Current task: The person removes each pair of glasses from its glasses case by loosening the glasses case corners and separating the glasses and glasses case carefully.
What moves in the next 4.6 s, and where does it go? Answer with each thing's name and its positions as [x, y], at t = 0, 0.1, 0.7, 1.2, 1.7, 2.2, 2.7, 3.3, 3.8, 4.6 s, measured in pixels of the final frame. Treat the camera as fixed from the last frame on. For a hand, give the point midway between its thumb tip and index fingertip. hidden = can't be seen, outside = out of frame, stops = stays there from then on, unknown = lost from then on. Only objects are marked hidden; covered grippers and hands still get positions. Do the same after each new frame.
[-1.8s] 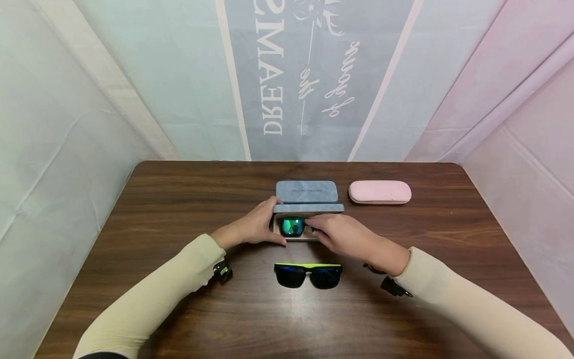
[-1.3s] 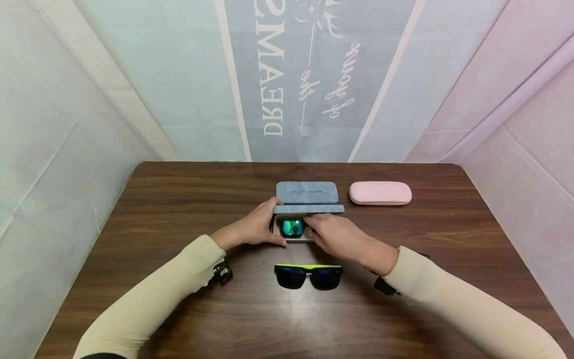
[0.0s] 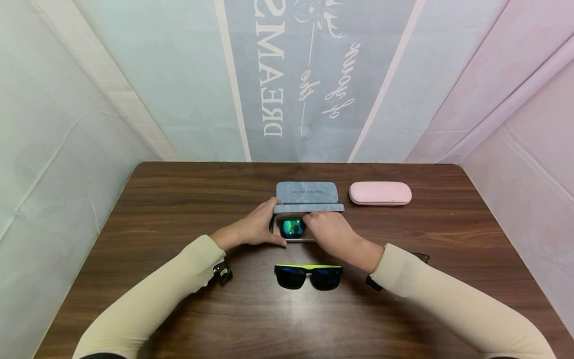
green mirrored sunglasses: [308, 227] [307, 227] [308, 227] [308, 227] [309, 228] [311, 227] [310, 227] [302, 235] [285, 251] [251, 291]
right hand: [314, 226] [313, 226] [312, 227] [313, 228] [314, 229] [316, 230] [316, 230] [307, 235] [292, 253] [257, 289]

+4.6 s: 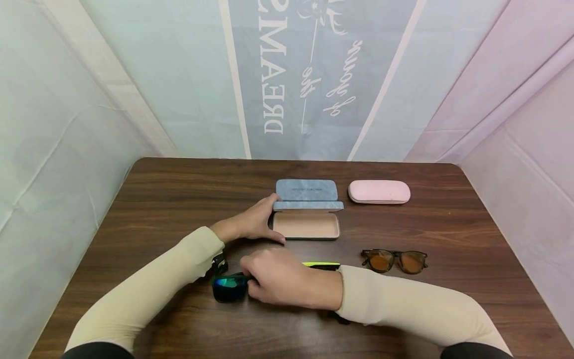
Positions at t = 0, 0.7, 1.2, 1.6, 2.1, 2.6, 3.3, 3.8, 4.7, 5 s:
green mirrored sunglasses: [250, 286] [237, 298] [234, 297] [235, 294] [233, 288] [229, 285] [229, 283] stops
right hand: [257, 284] [243, 296] [241, 297] [240, 292] [238, 284] [232, 283] [232, 280] [242, 275] [249, 265] [245, 267]

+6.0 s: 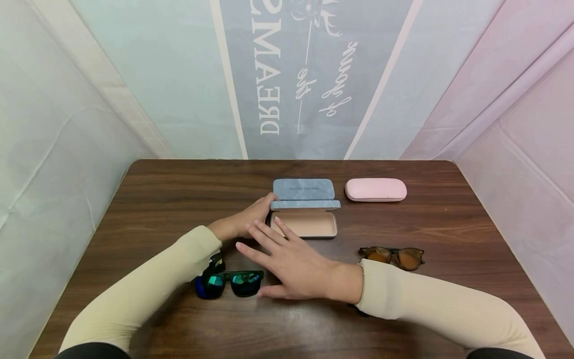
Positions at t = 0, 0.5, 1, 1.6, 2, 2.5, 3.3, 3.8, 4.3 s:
right hand: [250, 274] [259, 261] [270, 249] [276, 243] unknown

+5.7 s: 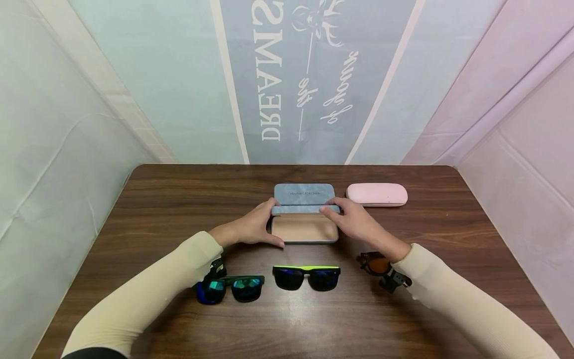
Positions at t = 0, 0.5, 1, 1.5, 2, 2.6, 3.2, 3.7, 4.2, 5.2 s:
right hand: [327, 209] [327, 209] [327, 211] [326, 213] [326, 214] [326, 215] [327, 217] [327, 224] [327, 234] [327, 229]

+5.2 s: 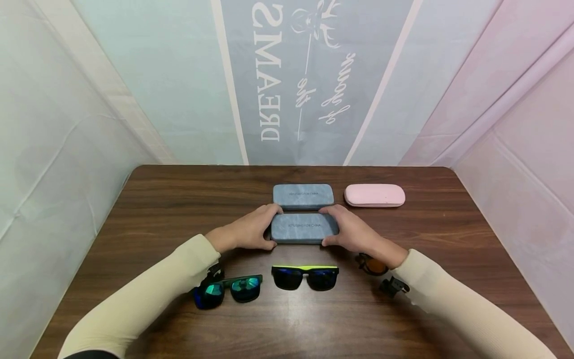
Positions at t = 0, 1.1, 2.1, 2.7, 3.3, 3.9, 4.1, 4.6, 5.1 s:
blue glasses case: [304, 227] [305, 228] [304, 229] [303, 227] [296, 227] [288, 226] [286, 226] [279, 228] [272, 226]
left hand: [283, 230] [286, 230] [284, 231] [282, 229] [275, 229] [268, 229] [265, 229] [258, 230] [251, 229]
right hand: [325, 228] [327, 229] [326, 229] [325, 226] [318, 226] [310, 225] [307, 226] [300, 227] [294, 226]

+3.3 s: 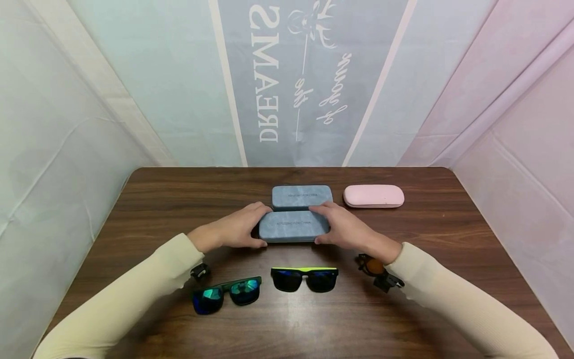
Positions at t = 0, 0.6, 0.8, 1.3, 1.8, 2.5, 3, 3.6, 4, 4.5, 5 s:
blue glasses case: [294, 226] [287, 226] [284, 226] [277, 228] [270, 225] [260, 224] [253, 222] [244, 220] [239, 218] [235, 214] [232, 209]
left hand: [274, 229] [267, 229] [264, 229] [256, 230] [249, 229] [238, 226] [233, 225] [223, 222] [218, 221] [214, 217] [212, 213]
right hand: [316, 225] [309, 225] [306, 225] [299, 227] [292, 226] [282, 224] [276, 222] [266, 219] [262, 217] [258, 213] [255, 208]

